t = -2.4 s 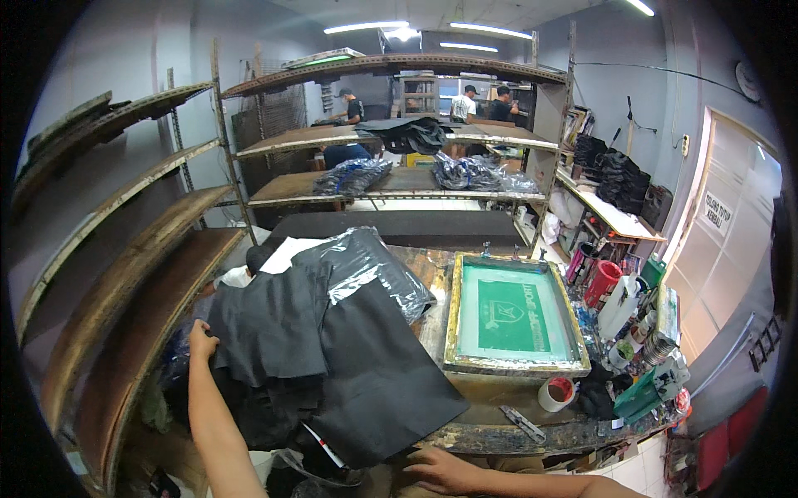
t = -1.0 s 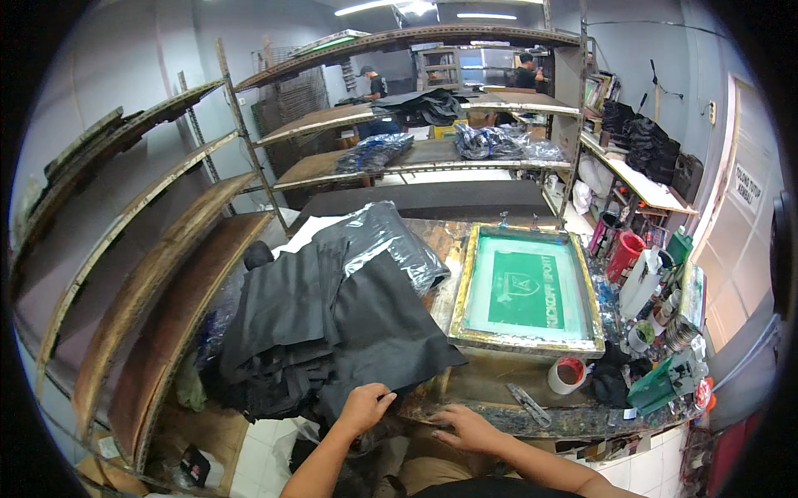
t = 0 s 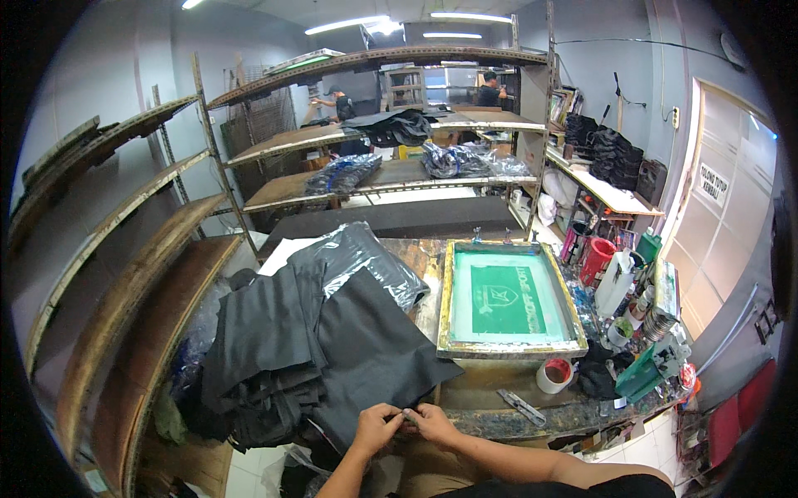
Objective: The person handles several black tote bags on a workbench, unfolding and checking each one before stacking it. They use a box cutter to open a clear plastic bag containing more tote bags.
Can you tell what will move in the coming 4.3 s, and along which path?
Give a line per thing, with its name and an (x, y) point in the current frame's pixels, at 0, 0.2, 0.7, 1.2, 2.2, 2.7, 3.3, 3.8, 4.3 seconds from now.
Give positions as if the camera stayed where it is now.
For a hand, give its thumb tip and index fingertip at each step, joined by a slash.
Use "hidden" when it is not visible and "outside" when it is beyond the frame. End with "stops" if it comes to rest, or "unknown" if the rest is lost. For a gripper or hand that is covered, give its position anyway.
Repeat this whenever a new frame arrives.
black tote bag: (372, 351) (370, 350) (374, 359) (368, 330) (369, 344) (360, 351) (375, 367) (394, 402) (342, 380)
left hand: (403, 414)/(400, 412) (399, 409)/(394, 409) (360, 362)/(356, 358) (369, 383)/(363, 379) (339, 401)/(335, 392) (336, 416)/(333, 407) (320, 434)/(305, 434) (339, 433)/(332, 423) (299, 414)/(273, 390)
right hand: (405, 412)/(410, 419) (410, 408)/(410, 420) (413, 420)/(420, 433) (368, 389)/(360, 375) (387, 403)/(382, 393) (369, 395)/(362, 384) (444, 461)/(429, 455) (452, 497)/(451, 493) (443, 491)/(426, 476)

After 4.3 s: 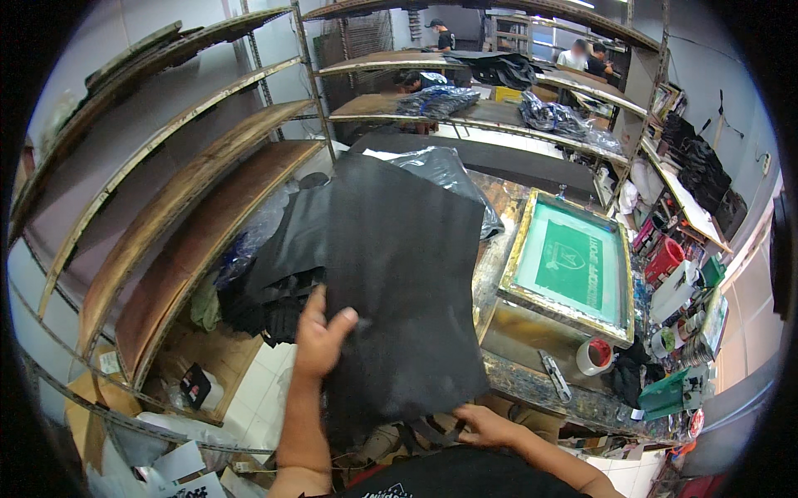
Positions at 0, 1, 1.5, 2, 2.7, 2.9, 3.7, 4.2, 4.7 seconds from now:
black tote bag: (401, 293) (337, 231) stops
left hand: (351, 311)/(332, 283) (309, 220)/(291, 206) (388, 488)/outside (504, 491)/outside (554, 474)/(625, 456) (643, 469)/(660, 438) (675, 459)/(702, 435) (622, 445)/(653, 442) (522, 372)/(522, 356)
right hand: (454, 436)/(444, 415) (490, 375)/(494, 364) (484, 376)/(490, 367) stops

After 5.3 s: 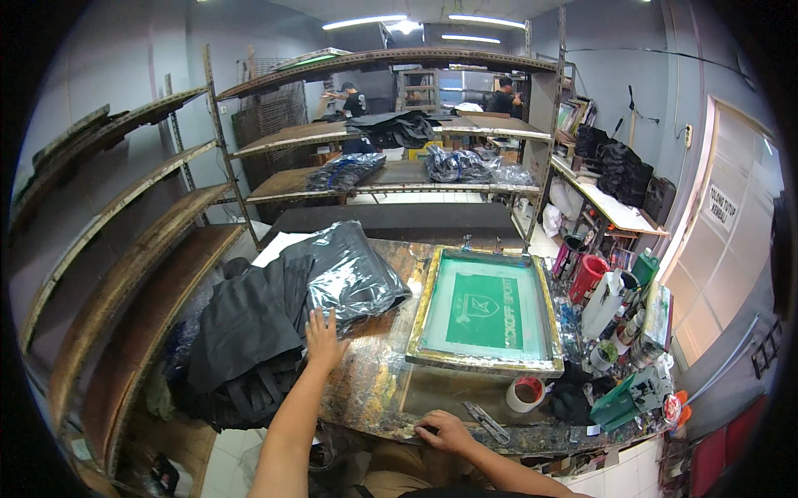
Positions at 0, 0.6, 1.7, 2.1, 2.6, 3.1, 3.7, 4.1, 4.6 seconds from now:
clear plastic bag: (349, 274) (350, 275) (349, 288) (353, 283) (360, 302) (362, 345) (360, 353) stops
stack of folded black tote bags: (349, 276) (350, 278) (350, 291) (355, 285) (362, 304) (361, 347) (361, 353) (355, 354) (345, 355)
box cutter: (487, 423) (487, 423) (487, 423) (487, 423) (487, 423) (487, 423) (480, 416) (486, 416) (385, 399)
left hand: (346, 340)/(330, 310) (330, 316)/(328, 316) (335, 350)/(327, 343) (326, 328)/(322, 326) (338, 352)/(332, 352) (370, 410)/(360, 405) (358, 412)/(356, 412) (365, 413)/(363, 414) (367, 416)/(364, 414)
right hand: (418, 431)/(420, 427) (420, 429)/(423, 427) (411, 427)/(415, 424) (414, 429)/(418, 427) (399, 412)/(403, 400) (393, 400)/(380, 407) (484, 432)/(491, 414) (497, 432)/(497, 419) (409, 404)/(401, 396)

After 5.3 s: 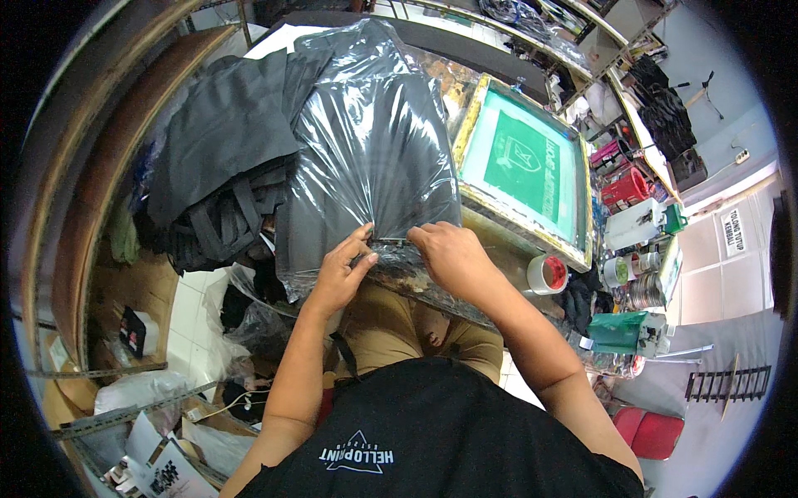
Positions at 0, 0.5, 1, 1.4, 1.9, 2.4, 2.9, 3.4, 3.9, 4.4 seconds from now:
clear plastic bag: (372, 162) (377, 168) (376, 177) (382, 175) (378, 167) (398, 159) (391, 147) (392, 173) (381, 173) (393, 221)
stack of folded black tote bags: (372, 166) (389, 174) (414, 183) (414, 183) (414, 183) (414, 183) (414, 183) (407, 181) (392, 179) (402, 224)
box cutter: (397, 240) (452, 238) (497, 267) (513, 280) stops
left hand: (375, 257)/(369, 255) (382, 272)/(372, 269) (373, 294)/(366, 293) (369, 284)/(363, 284) (348, 285)/(352, 266) (376, 236)/(380, 226) (339, 189)/(333, 189) (376, 264)/(369, 243) (305, 262)/(308, 261) (362, 322)/(357, 308)
right hand: (427, 249)/(418, 242) (472, 249)/(467, 232) (500, 288)/(506, 269) (416, 322)/(407, 299) (373, 299)/(371, 281) (397, 279)/(393, 267) (390, 310)/(387, 300) (392, 283)/(381, 273) (411, 279)/(395, 277) (442, 270)/(432, 267)

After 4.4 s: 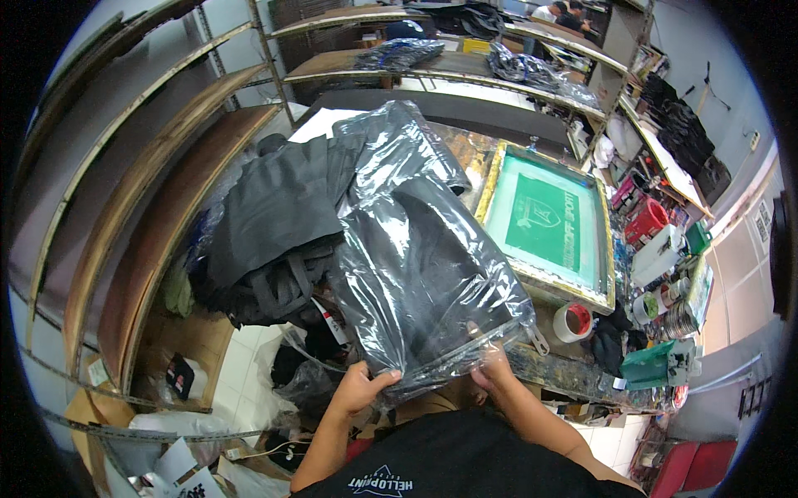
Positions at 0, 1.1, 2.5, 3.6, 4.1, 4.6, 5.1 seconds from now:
clear plastic bag: (424, 286) (345, 268) (219, 342) (255, 367) hidden hidden hidden
stack of folded black tote bags: (424, 286) (345, 289) (393, 286) (395, 247) (391, 257) (400, 251) (414, 258)
left hand: (397, 374)/(394, 363) (226, 296)/(244, 273) (228, 375)/(238, 372) (351, 315)/(347, 299) (338, 296)/(319, 287) (338, 294)/(322, 279) (347, 294)/(315, 275)
right hand: (471, 327)/(463, 326) (463, 371)/(464, 357) (472, 317)/(481, 307) (454, 338)/(467, 323) (429, 311)/(433, 308) (441, 297)/(449, 330) (467, 299)/(457, 311)

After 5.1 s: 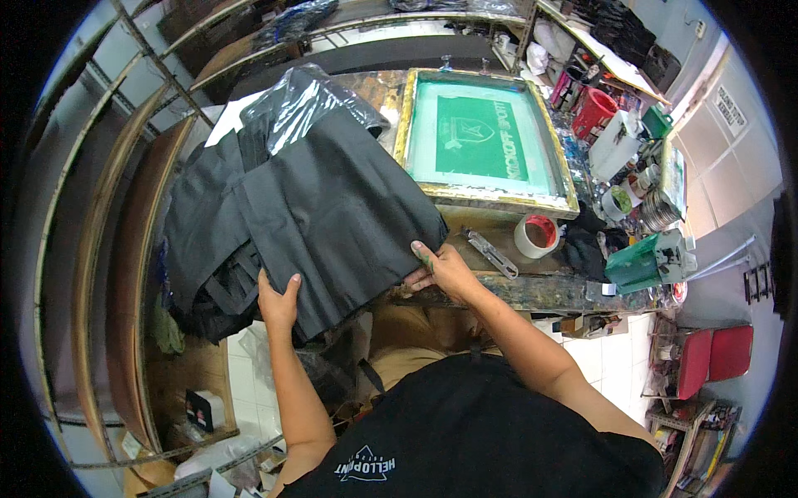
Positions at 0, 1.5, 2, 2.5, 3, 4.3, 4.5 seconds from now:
stack of folded black tote bags: (337, 218) (338, 211) (337, 212) (337, 210) (330, 199) (335, 200) (338, 195)
left hand: (295, 275)/(261, 267) (376, 300)/(367, 284) (367, 292)/(366, 285) (341, 263)/(336, 262) (330, 240)/(323, 246) (372, 267)/(370, 264) (370, 263)/(373, 265)
right hand: (411, 242)/(408, 256) (436, 244)/(435, 262) (431, 273)/(425, 288) (401, 312)/(403, 303) (358, 257)/(361, 240) (379, 261)/(385, 267) (379, 265)/(379, 271)

